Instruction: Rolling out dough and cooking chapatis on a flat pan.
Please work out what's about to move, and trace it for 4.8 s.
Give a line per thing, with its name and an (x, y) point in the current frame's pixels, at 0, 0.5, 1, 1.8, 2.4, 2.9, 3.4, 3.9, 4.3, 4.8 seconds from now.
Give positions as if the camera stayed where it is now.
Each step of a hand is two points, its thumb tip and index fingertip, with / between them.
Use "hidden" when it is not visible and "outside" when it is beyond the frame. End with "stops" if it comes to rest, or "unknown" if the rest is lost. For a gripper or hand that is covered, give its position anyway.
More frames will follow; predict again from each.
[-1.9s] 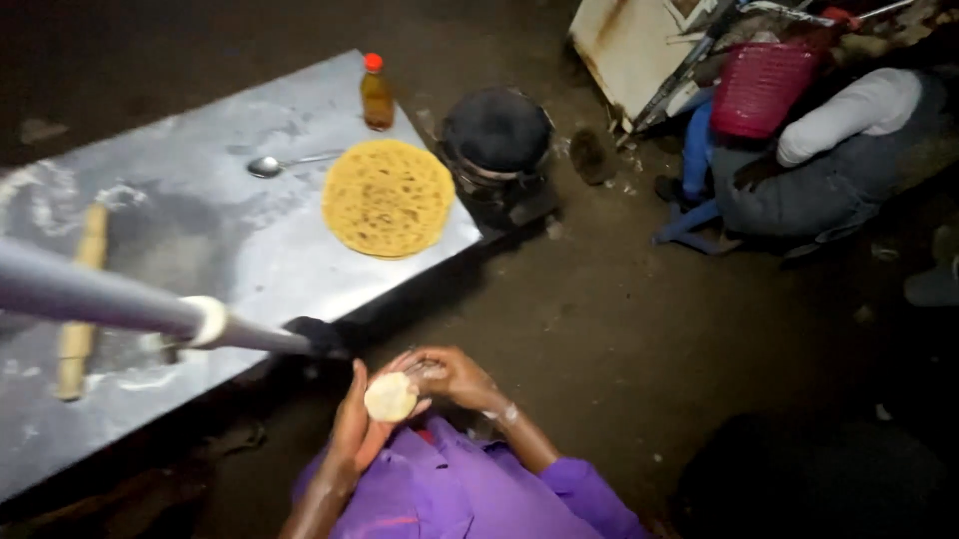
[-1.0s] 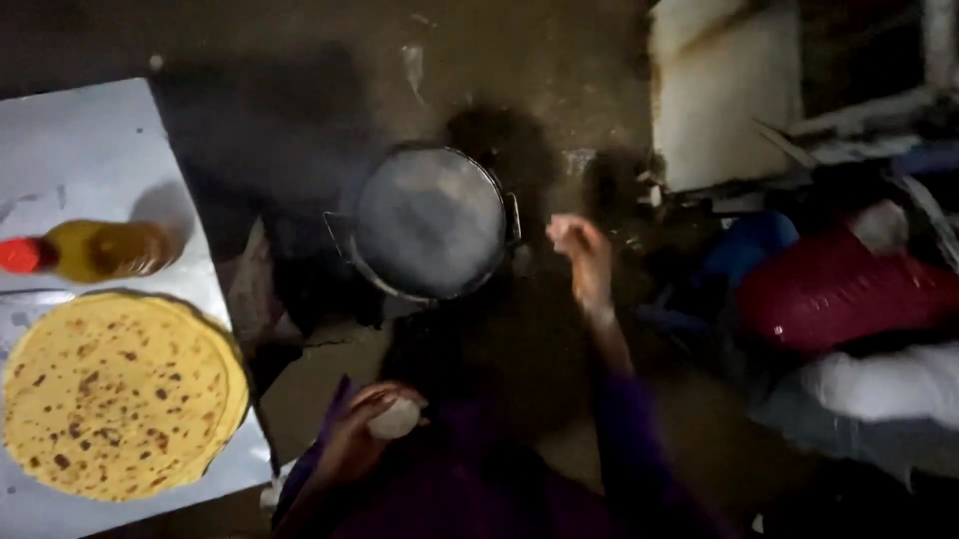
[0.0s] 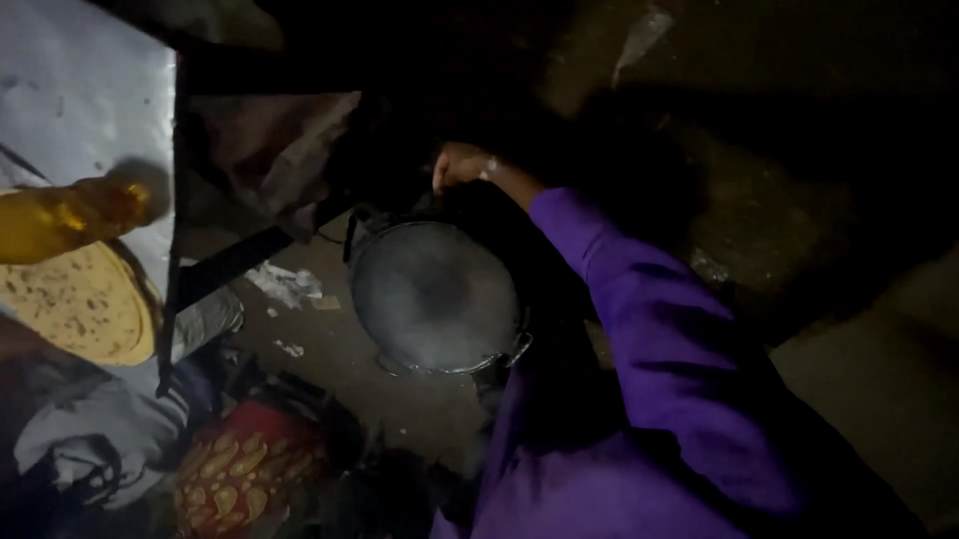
pale chapati dough: hidden hidden (238, 447) outside outside outside outside outside outside outside
right hand: (440, 186)/(435, 189) (429, 171)/(445, 169) (264, 473)/(266, 419) outside outside outside outside outside outside outside

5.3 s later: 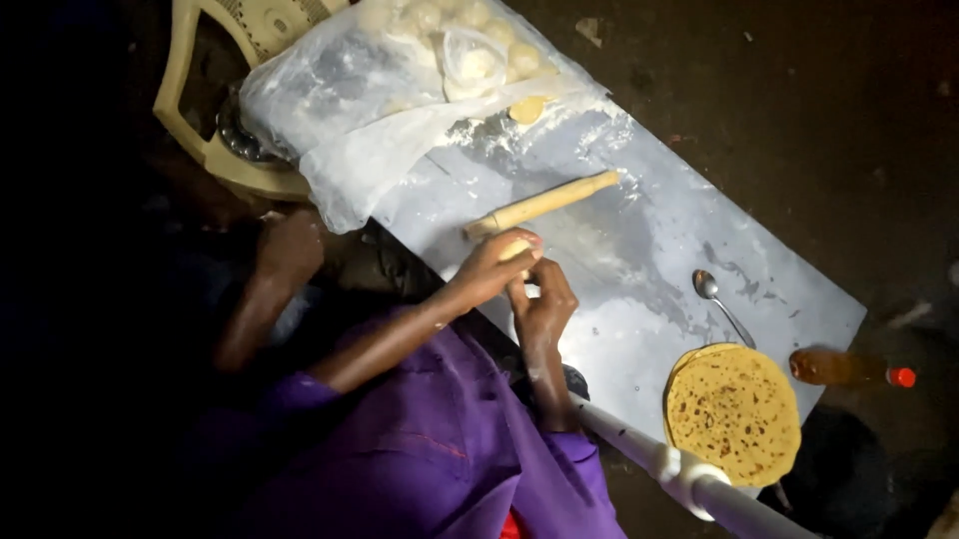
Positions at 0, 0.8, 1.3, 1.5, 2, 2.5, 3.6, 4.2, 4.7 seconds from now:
pale chapati dough: (520, 258) (434, 169) (324, 125) (338, 130) (474, 151) (487, 182) (499, 202) (516, 196) (498, 182)
left hand: (534, 254)/(538, 246) (439, 178)/(442, 151) (317, 113)/(335, 107) (317, 109)/(343, 106) (455, 159)/(460, 156) (491, 185)/(488, 160) (506, 197)/(518, 192) (502, 197)/(509, 185) (503, 175)/(508, 132)
right hand: (513, 270)/(523, 263) (458, 184)/(457, 180) (428, 130)/(428, 124) (413, 126)/(411, 121) (467, 150)/(492, 129) (504, 195)/(517, 177) (510, 209)/(521, 193) (528, 205)/(534, 192) (515, 191)/(529, 177)

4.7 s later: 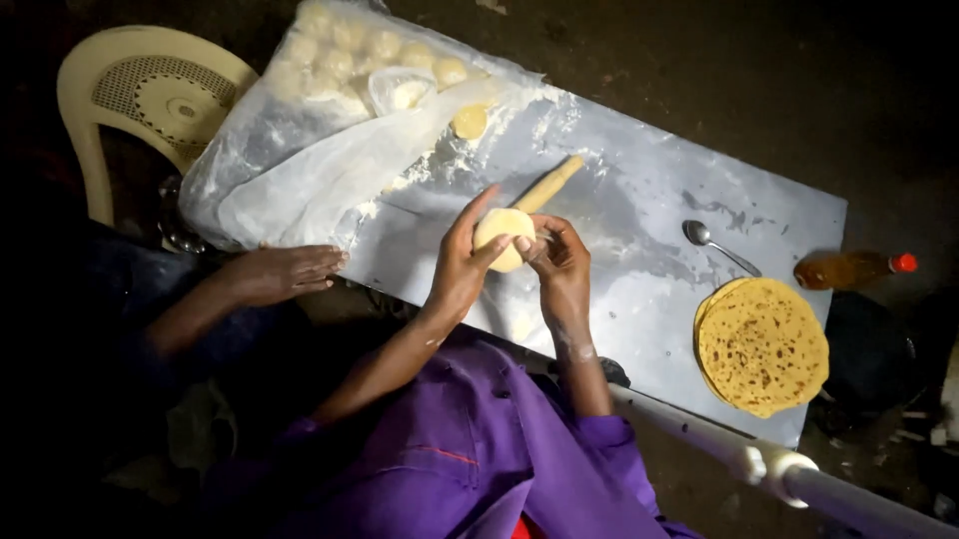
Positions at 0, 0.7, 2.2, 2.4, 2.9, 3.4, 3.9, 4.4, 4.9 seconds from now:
pale chapati dough: (503, 238) (382, 286) (477, 262) (447, 262) (383, 260) (564, 257) (558, 248) (573, 252) (551, 251)
wooden rolling pin: (536, 196) (536, 196) (536, 196) (536, 196) (536, 196) (531, 208) (520, 207) (439, 263) (427, 268)
left hand: (508, 236)/(496, 189) (373, 273)/(378, 256) (481, 247)/(494, 237) (449, 247)/(461, 239) (375, 241)/(385, 231) (498, 228)/(512, 223) (489, 239)/(494, 218) (413, 310)/(411, 277) (403, 314)/(402, 285)
right hand: (520, 240)/(528, 221) (420, 115)/(422, 115) (584, 258)/(584, 243) (579, 241)/(584, 231) (422, 109)/(425, 94) (552, 252)/(573, 242) (561, 237)/(564, 237) (556, 272)/(571, 246) (557, 256)/(576, 230)

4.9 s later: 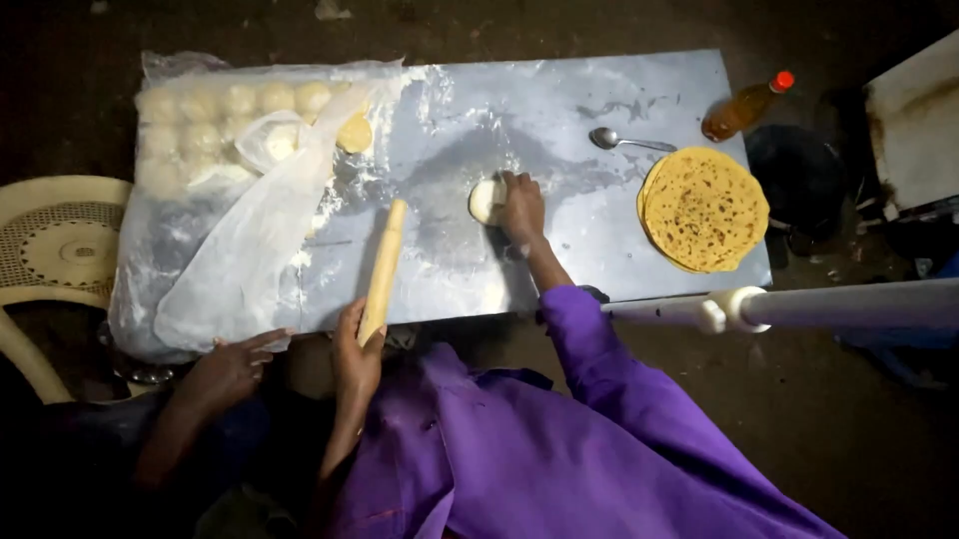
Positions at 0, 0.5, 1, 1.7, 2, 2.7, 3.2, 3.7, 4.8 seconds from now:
pale chapati dough: (491, 202) (494, 233) (489, 237) (469, 216) stops
wooden rolling pin: (381, 274) (381, 268) (375, 244) (405, 245) (454, 226) (451, 119) (447, 231) (443, 197) (442, 285)
left hand: (382, 327)/(367, 301) (384, 325)/(368, 299) (376, 312)/(364, 282) (390, 294)/(384, 264) (442, 246)/(440, 208) (461, 118)/(433, 72) (432, 252)/(409, 209) (436, 214)/(402, 164) (413, 280)/(401, 253)
right hand: (497, 204)/(501, 171) (472, 268)/(481, 233) (458, 267)/(475, 228) (464, 248)/(465, 209) (495, 252)/(507, 218) (509, 140)/(538, 117) (495, 251)/(511, 222) (483, 219)/(507, 187) (508, 284)/(511, 261)

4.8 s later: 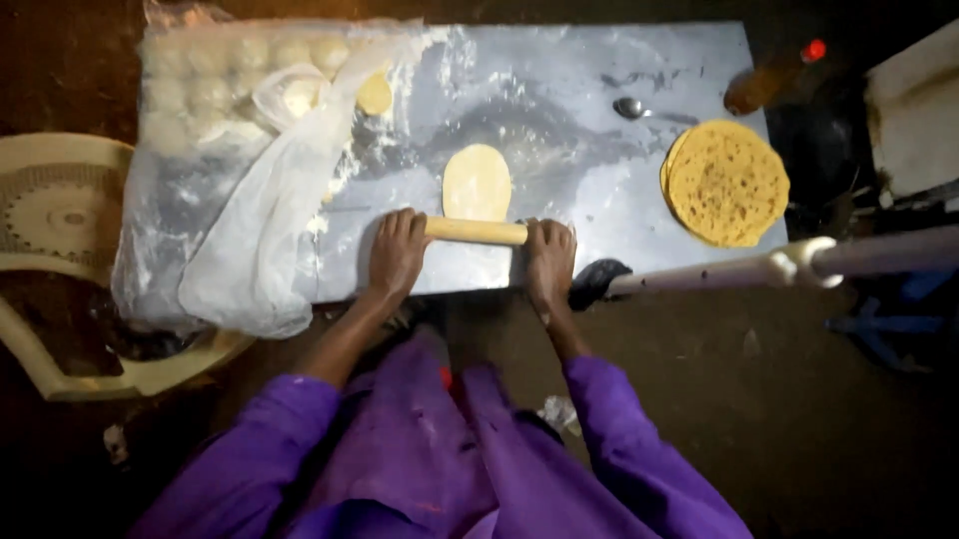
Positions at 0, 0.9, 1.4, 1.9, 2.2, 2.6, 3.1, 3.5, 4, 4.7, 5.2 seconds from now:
pale chapati dough: (477, 187) (477, 187) (477, 187) (477, 187) (477, 187) (477, 187) (475, 174) (460, 128) (497, 147) (510, 154) (510, 154)
wooden rolling pin: (475, 231) (487, 191) (491, 245) (489, 170) (489, 129) (498, 200) (494, 246) (489, 236) (520, 257) (495, 198) (515, 169)
left hand: (432, 240)/(418, 213) (471, 195)/(428, 150) (454, 269)/(431, 235) (468, 140)/(432, 103) (471, 71)/(431, 32) (478, 236)/(434, 192) (461, 172)/(424, 156) (453, 103)/(439, 91) (498, 173)/(503, 157) (476, 190)/(437, 149) (508, 154)/(471, 105)
right hand: (529, 241)/(530, 218) (532, 180)/(557, 158) (535, 263)/(556, 237) (528, 147)/(553, 124) (535, 85)/(559, 67) (536, 204)/(562, 182) (522, 260)/(528, 241) (524, 260)/(534, 233) (561, 291)/(568, 273) (517, 206)/(548, 175) (539, 169)/(574, 143)

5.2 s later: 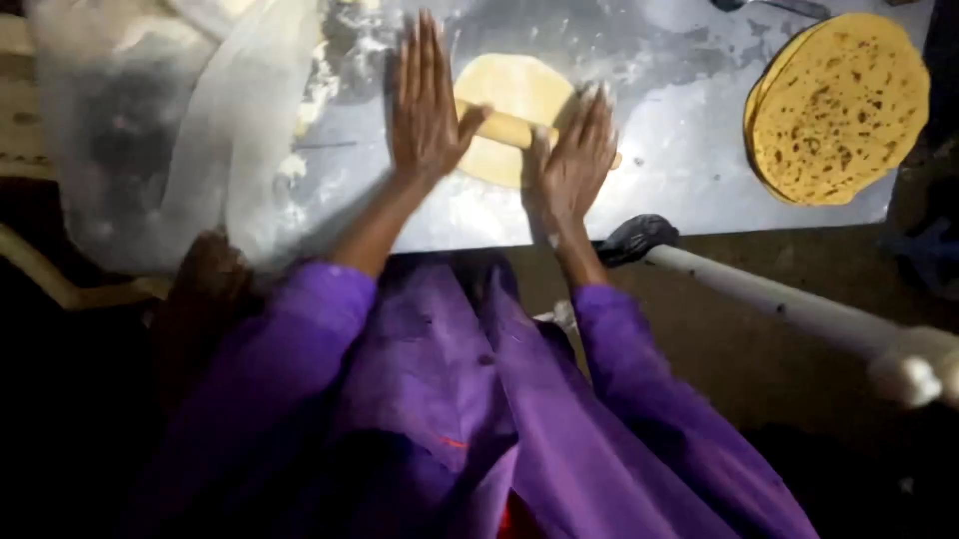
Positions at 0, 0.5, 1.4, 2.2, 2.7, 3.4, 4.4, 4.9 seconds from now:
wooden rolling pin: (506, 130) (529, 140) (522, 124) (503, 205) (497, 28) (499, 153) outside (500, 120)
left hand: (496, 109)/(443, 34) (468, 149)/(461, 131) (506, 35)/outside (453, 227)/(436, 192) outside (471, 180)/(419, 123) outside (473, 124)/(422, 69)
right hand: (538, 130)/(591, 90) (584, 145)/(590, 131) (582, 60)/(622, 43) (543, 221)/(564, 190) outside (544, 170)/(579, 136) outside (543, 143)/(565, 123)

